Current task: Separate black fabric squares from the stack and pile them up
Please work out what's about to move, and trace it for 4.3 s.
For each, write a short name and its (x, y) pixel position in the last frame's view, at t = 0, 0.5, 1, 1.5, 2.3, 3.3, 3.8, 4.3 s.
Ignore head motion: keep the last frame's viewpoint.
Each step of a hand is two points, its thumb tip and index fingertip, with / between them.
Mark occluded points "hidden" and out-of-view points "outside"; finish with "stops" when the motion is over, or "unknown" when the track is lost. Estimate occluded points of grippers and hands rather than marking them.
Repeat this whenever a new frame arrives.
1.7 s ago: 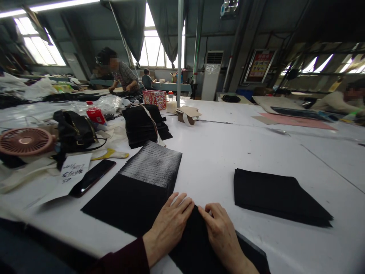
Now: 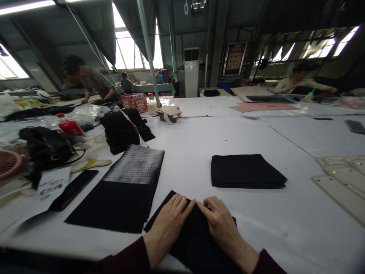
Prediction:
black fabric square: (193, 237) (200, 240) (204, 244) (208, 246) (211, 250) (214, 237) (212, 239) (205, 242)
left hand: (183, 214)/(195, 200) (190, 216)/(201, 203) (197, 220)/(209, 207) (204, 223)/(216, 212) (212, 228)/(223, 214) (210, 231)/(228, 220) (215, 232)/(230, 219) (213, 229)/(220, 215)
right hand: (206, 210)/(195, 204) (214, 215)/(203, 208) (222, 219)/(211, 213) (230, 223)/(219, 216) (239, 227)/(226, 220) (245, 234)/(235, 223) (251, 239)/(241, 232) (238, 238)/(222, 218)

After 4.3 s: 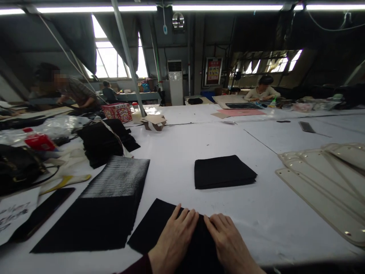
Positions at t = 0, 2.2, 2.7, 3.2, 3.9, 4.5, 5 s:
black fabric square: (181, 238) (231, 175) stops
black fabric square: (87, 224) (76, 226) (56, 220) (103, 227) (170, 236) (156, 231) (149, 225)
left hand: (194, 229)/(201, 214) (111, 222)/(112, 224) (78, 209)/(84, 211) unknown
right hand: (216, 233)/(201, 216) (167, 206)/(164, 202) (122, 212)/(120, 217) (121, 206)/(121, 216) (172, 204)/(170, 201) (170, 208)/(161, 204) (170, 210)/(158, 202)

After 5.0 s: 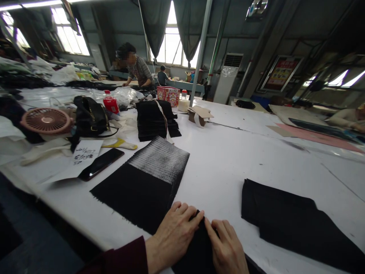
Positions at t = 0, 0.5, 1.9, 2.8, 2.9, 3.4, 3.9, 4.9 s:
black fabric square: (200, 253) (199, 249) (205, 260) (202, 257) (202, 257) (201, 257) (199, 251) (212, 269)
left hand: (197, 226)/(206, 215) (197, 225)/(205, 213) (197, 225)/(203, 215) (197, 228)/(198, 228) (197, 229)/(197, 228) (198, 228)/(207, 214) (198, 225)/(205, 216) (198, 228)/(206, 219)
right hand: (215, 236)/(203, 217) (214, 235)/(204, 218) (216, 232)/(205, 217) (208, 210)/(206, 217) (208, 208)/(207, 220) (210, 228)/(201, 217) (211, 230)/(201, 216) (215, 231)/(206, 220)

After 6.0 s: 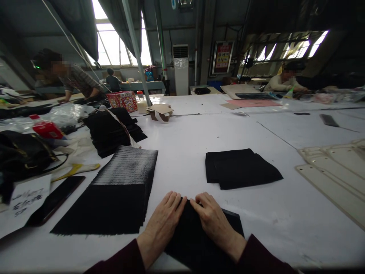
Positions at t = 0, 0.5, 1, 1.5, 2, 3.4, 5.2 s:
black fabric square: (197, 237) (199, 240) (201, 245) (209, 245) (216, 244) (225, 231) (244, 202)
left hand: (175, 212)/(186, 199) (183, 214)/(194, 201) (193, 217)/(204, 204) (203, 220)/(214, 207) (208, 224)/(222, 211) (212, 226)/(231, 216) (210, 188)/(210, 182)
right hand: (197, 207)/(188, 202) (209, 211)/(198, 205) (218, 215)/(205, 208) (227, 219)/(214, 212) (238, 222)/(226, 216) (248, 228)/(239, 218) (270, 195)/(258, 188)

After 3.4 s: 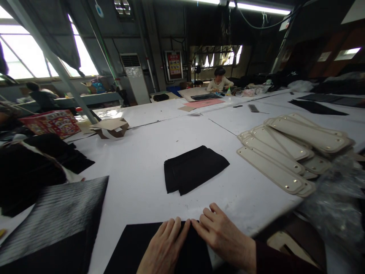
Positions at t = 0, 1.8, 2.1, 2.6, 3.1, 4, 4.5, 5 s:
black fabric square: (160, 255) (192, 208) (200, 169) (202, 167) (185, 166) (191, 167) stops
black fabric square: (40, 260) (40, 260) (40, 260) (40, 260) (40, 260) hidden hidden (159, 248)
left hand: (170, 242)/(189, 222) (159, 203)/(162, 195) (180, 167)/(178, 162) (182, 170)/(179, 165) (107, 206)/(104, 200) unknown
right hand: (201, 228)/(193, 221) (214, 186)/(205, 183) (209, 151)/(202, 149) (203, 157)/(196, 155) (174, 167)/(170, 160) outside (70, 230)/(73, 251) (129, 226)/(127, 227)

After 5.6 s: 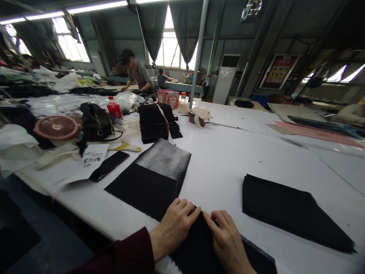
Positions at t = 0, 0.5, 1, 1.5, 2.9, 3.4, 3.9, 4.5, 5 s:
black fabric square: (204, 247) (198, 242) (198, 242) (208, 251) (222, 269) (217, 265) (219, 263) (221, 260) (220, 259)
left hand: (194, 218)/(202, 209) (193, 216)/(200, 209) (193, 213)/(199, 208) (197, 219)/(203, 214) (210, 237)/(228, 227) (220, 245)/(240, 239) (232, 255)/(254, 249) (241, 261)/(266, 259) (242, 260)/(267, 259)
right hand: (215, 224)/(202, 213) (213, 225)/(201, 210) (214, 224)/(200, 210) (213, 224)/(202, 211) (248, 249)/(236, 235) (265, 261)/(251, 250) outside/(268, 261) outside/(281, 271) outside

